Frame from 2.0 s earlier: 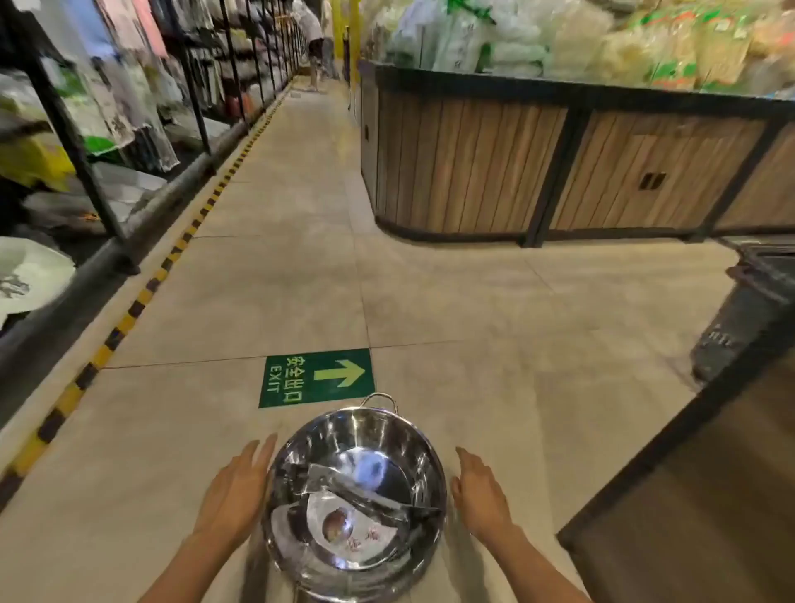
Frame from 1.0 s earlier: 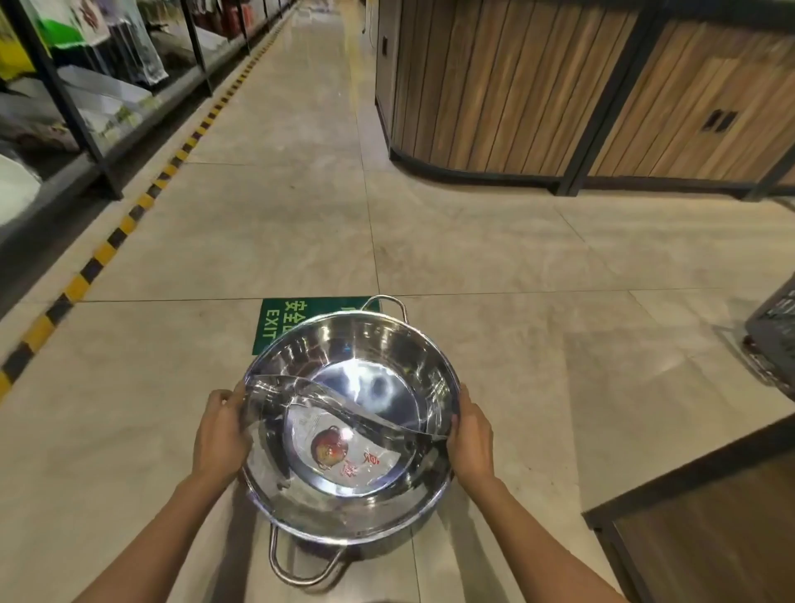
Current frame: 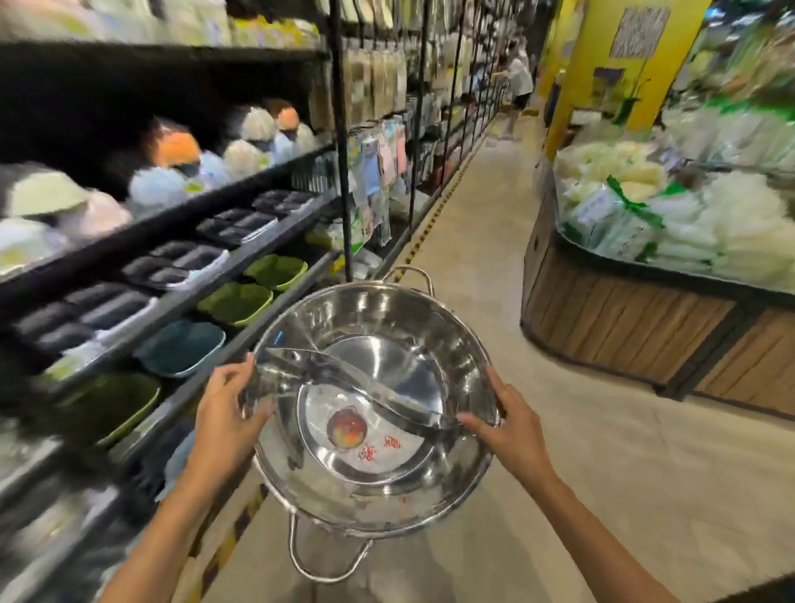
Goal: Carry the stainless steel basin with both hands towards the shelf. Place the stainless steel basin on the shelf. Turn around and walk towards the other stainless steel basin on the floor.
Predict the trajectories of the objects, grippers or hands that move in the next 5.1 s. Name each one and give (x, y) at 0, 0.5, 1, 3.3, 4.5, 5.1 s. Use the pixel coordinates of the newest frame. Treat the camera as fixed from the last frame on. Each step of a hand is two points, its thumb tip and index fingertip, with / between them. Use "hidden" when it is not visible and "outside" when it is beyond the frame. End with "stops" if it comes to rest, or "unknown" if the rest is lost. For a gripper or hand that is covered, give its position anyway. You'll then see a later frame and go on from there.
divided stainless steel basin: (373, 408) outside hidden hidden hidden hidden
right hand: (454, 415)/(485, 359) outside unknown

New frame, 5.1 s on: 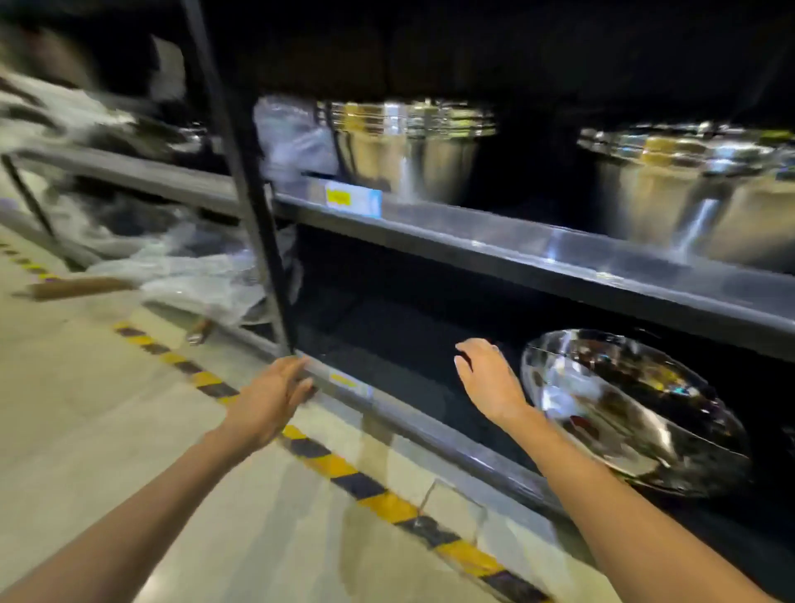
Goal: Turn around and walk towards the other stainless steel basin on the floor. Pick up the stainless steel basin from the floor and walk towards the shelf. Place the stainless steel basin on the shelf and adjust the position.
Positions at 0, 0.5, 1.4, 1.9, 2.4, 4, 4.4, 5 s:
divided stainless steel basin: hidden outside outside outside outside hidden outside (343, 341)
left hand: (306, 381)/(305, 359) outside unknown
right hand: (459, 356)/(459, 345) (58, 309)/(73, 337) unknown

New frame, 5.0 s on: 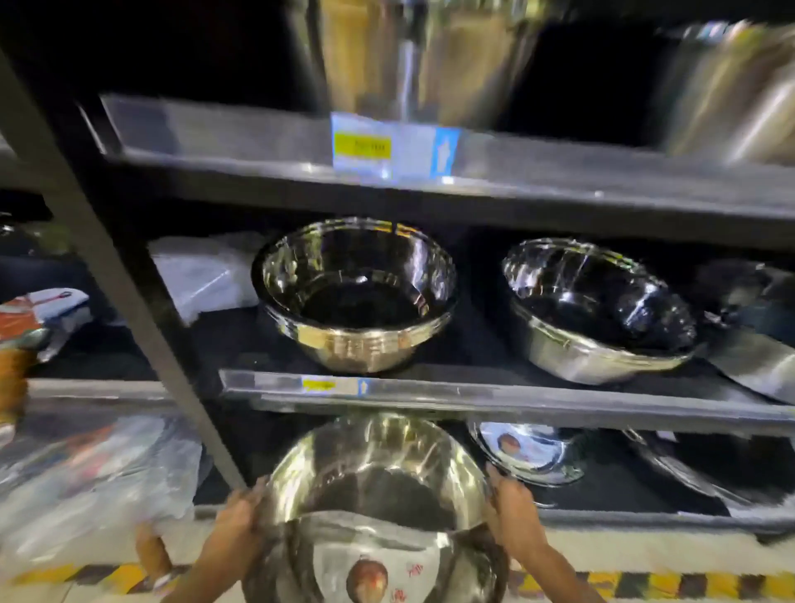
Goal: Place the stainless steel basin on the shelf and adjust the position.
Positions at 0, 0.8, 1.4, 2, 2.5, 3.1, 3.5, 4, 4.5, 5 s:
divided stainless steel basin: (528, 450) (528, 450) (528, 450) (528, 450) (528, 450) (528, 450) (528, 450) (528, 450) (528, 450) (531, 432)
divided stainless steel basin: (376, 522) (363, 428) (360, 426) (366, 426) (365, 437) (366, 435) (365, 432) (362, 429) stops
left hand: (271, 513)/(267, 487) (300, 412)/(294, 397) (300, 417)/(295, 408) (298, 451)/(276, 434) (305, 475)/(284, 455) (299, 447)/(279, 427) (297, 443)/(279, 422) (306, 441)/(279, 413) (412, 455)/(411, 442) (495, 460)/(487, 456)
right hand: (487, 496)/(483, 465) (437, 413)/(438, 408) (428, 430)/(442, 395) (430, 433)/(433, 423) (423, 460)/(433, 451) (422, 457)/(427, 458) (422, 452)/(444, 420) (414, 457)/(435, 420) (543, 479)/(548, 464) (554, 495)/(559, 486)

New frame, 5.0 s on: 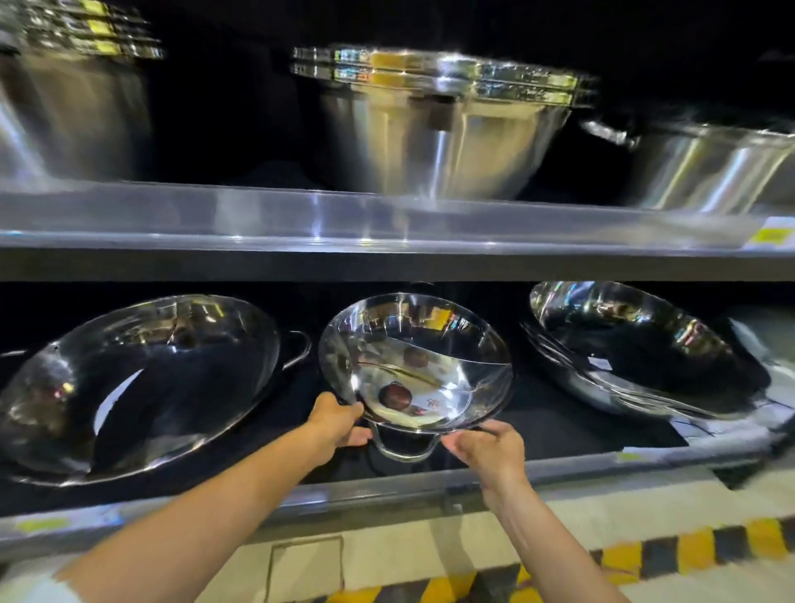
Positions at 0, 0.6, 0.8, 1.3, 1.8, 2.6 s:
divided stainless steel basin: (416, 364) (408, 384) (414, 386) (440, 380) (441, 381) (432, 371)
left hand: (363, 408)/(355, 408) (307, 355)/(300, 383) (303, 354)/(297, 371) (327, 380)/(295, 359) (369, 403)/(332, 348) (376, 407)/(341, 356)
right hand: (448, 447)/(458, 433) (463, 449)/(461, 454) (449, 459)/(445, 457) (424, 452)/(425, 447) (504, 403)/(545, 363) (513, 424)/(523, 356)

